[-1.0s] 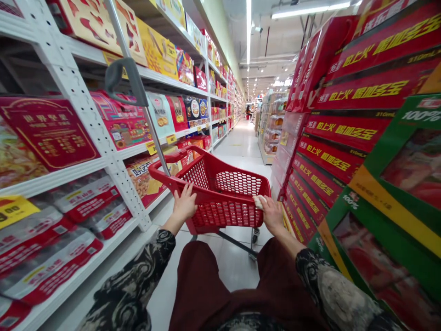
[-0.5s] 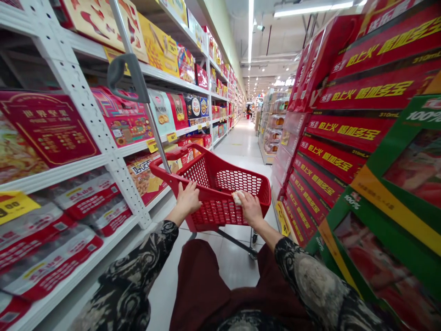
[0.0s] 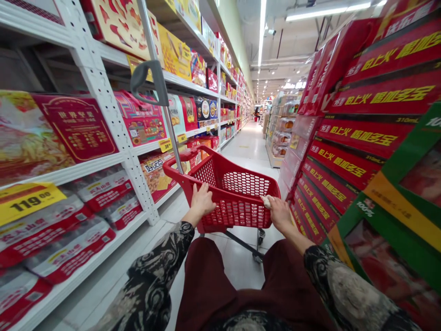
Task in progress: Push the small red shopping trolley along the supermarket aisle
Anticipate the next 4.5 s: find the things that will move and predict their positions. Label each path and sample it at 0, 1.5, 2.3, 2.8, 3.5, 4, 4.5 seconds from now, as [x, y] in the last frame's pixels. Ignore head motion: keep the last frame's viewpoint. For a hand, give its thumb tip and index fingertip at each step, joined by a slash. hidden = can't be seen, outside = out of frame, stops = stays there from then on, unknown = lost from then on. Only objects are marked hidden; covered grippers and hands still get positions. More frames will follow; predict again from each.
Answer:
small red shopping trolley: [227, 191] [247, 195] [232, 194] [236, 194] [240, 191] stops
white floral cloth: [266, 202] [229, 187] [181, 113] [193, 160] [194, 180] [208, 209] [221, 206]
left hand: [215, 203]/[211, 195] [210, 192]/[211, 178] [202, 174]/[192, 156] [195, 184]/[188, 168] [194, 202]/[188, 186] [200, 214]/[195, 197] [214, 215]/[212, 197]
right hand: [272, 205]/[267, 197] [237, 192]/[230, 183] [194, 121]/[181, 107] [197, 169]/[190, 164] [201, 186]/[194, 180] [207, 211]/[205, 208] [224, 209]/[219, 203]

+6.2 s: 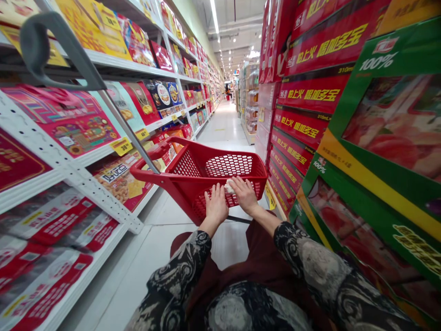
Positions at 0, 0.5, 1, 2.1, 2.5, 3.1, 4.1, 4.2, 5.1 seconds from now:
white floral cloth: [229, 187] [240, 192] [249, 193] [241, 187] [232, 182] [220, 190] [216, 192] [214, 190] [207, 184]
left hand: [224, 204]/[222, 186] [228, 204]/[227, 186] [244, 202]/[246, 186] [234, 202]/[237, 187] [227, 202]/[224, 185] [215, 202]/[214, 187] [223, 199]/[222, 194] [222, 200]/[222, 193] [200, 198]/[202, 182]
right hand: [236, 190]/[229, 182] [248, 196]/[240, 189] [255, 199]/[248, 190] [248, 194]/[241, 186] [239, 188]/[233, 179] [226, 193]/[219, 186] [223, 202]/[215, 191] [222, 206]/[213, 192] [213, 187]/[204, 179]

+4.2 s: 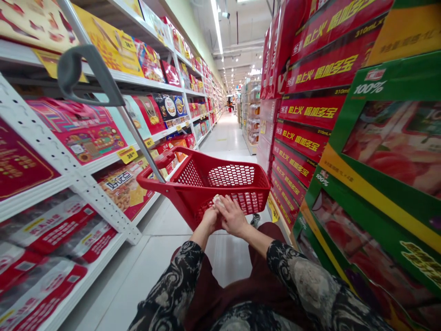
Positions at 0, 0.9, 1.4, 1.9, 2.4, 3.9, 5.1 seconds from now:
white floral cloth: [217, 200] [210, 194] [205, 206] [199, 206] [200, 199] [207, 181] [191, 213]
left hand: [226, 211]/[225, 203] [204, 208]/[206, 191] [199, 213]/[200, 198] [190, 215]/[189, 199] [188, 199]/[189, 182] [188, 204]/[189, 186] [191, 207]/[200, 209]
right hand: [225, 216]/[216, 202] [216, 197]/[208, 189] [209, 209]/[201, 203] [207, 209]/[198, 204] [207, 203]/[199, 198] [218, 187]/[210, 177] [193, 207]/[185, 199]

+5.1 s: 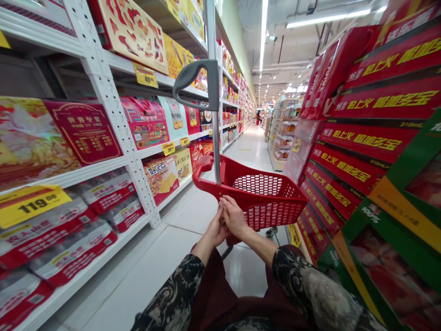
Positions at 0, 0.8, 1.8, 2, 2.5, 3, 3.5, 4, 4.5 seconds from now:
white floral cloth: [223, 211] [231, 194] [237, 236] [244, 230] [241, 230] [240, 224] [238, 226] [243, 222] [248, 210]
left hand: [224, 206]/[230, 210] [213, 197]/[214, 194] [230, 202]/[235, 201] [238, 218]/[243, 216] [231, 223]/[230, 217] [219, 217]/[216, 210] [222, 214]/[219, 218] [239, 220]/[234, 211] [249, 230]/[250, 215]
right hand: [225, 206]/[220, 197] [253, 197]/[248, 196] [234, 225]/[233, 227] [247, 210]/[248, 210] [264, 203]/[258, 205] [279, 196]/[270, 204] [261, 206]/[265, 208] [250, 212]/[249, 206] [250, 207]/[241, 204]

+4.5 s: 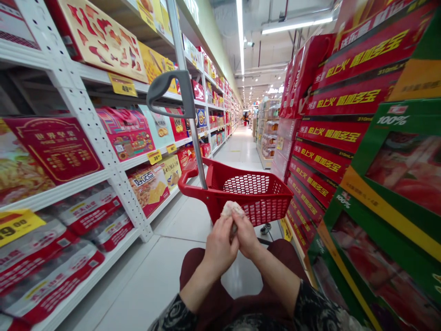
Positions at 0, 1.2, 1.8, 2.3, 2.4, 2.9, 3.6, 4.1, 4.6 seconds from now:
small red shopping trolley: [239, 193] [238, 199] [238, 198] [238, 197] [238, 197] [239, 199] [239, 198] [239, 200] [243, 201]
white floral cloth: [232, 212] [205, 197] [206, 220] [206, 204] [210, 193] [207, 208] [209, 193] [230, 200] [220, 200]
left hand: [234, 231]/[234, 217] [202, 219]/[201, 217] [203, 210]/[206, 206] [192, 200]/[200, 199] [192, 208]/[195, 206] [199, 223]/[197, 209] [197, 208]/[197, 192] [199, 195]/[196, 186] [201, 201]/[199, 188]
right hand: [233, 209]/[226, 207] [202, 199]/[192, 192] [205, 230]/[200, 208] [204, 202]/[196, 195] [204, 203]/[196, 197] [204, 217]/[197, 211] [210, 198]/[202, 189] [232, 202]/[223, 196] [225, 204]/[216, 191]

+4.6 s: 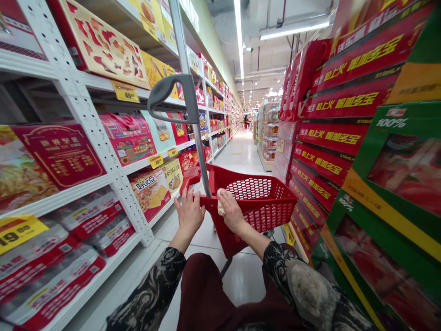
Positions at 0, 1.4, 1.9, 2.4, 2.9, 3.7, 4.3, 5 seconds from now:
small red shopping trolley: [245, 204] [240, 203] [233, 203] [229, 204] [227, 203] [224, 200] [221, 194] [229, 188]
white floral cloth: [221, 203] [238, 208] [235, 206] [239, 209] [234, 211] [262, 206] [263, 205] [267, 202]
left hand: [202, 205]/[200, 192] [212, 211]/[214, 195] [215, 214]/[216, 198] [208, 215]/[209, 197] [226, 219]/[227, 203] [222, 213]/[223, 198] [228, 211]/[230, 196] [229, 202]/[232, 189]
right hand: [226, 208]/[217, 194] [242, 209]/[235, 198] [239, 206]/[233, 197] [244, 208]/[238, 199] [238, 210]/[231, 200] [269, 206]/[261, 198] [268, 206]/[261, 198] [271, 202]/[266, 194]

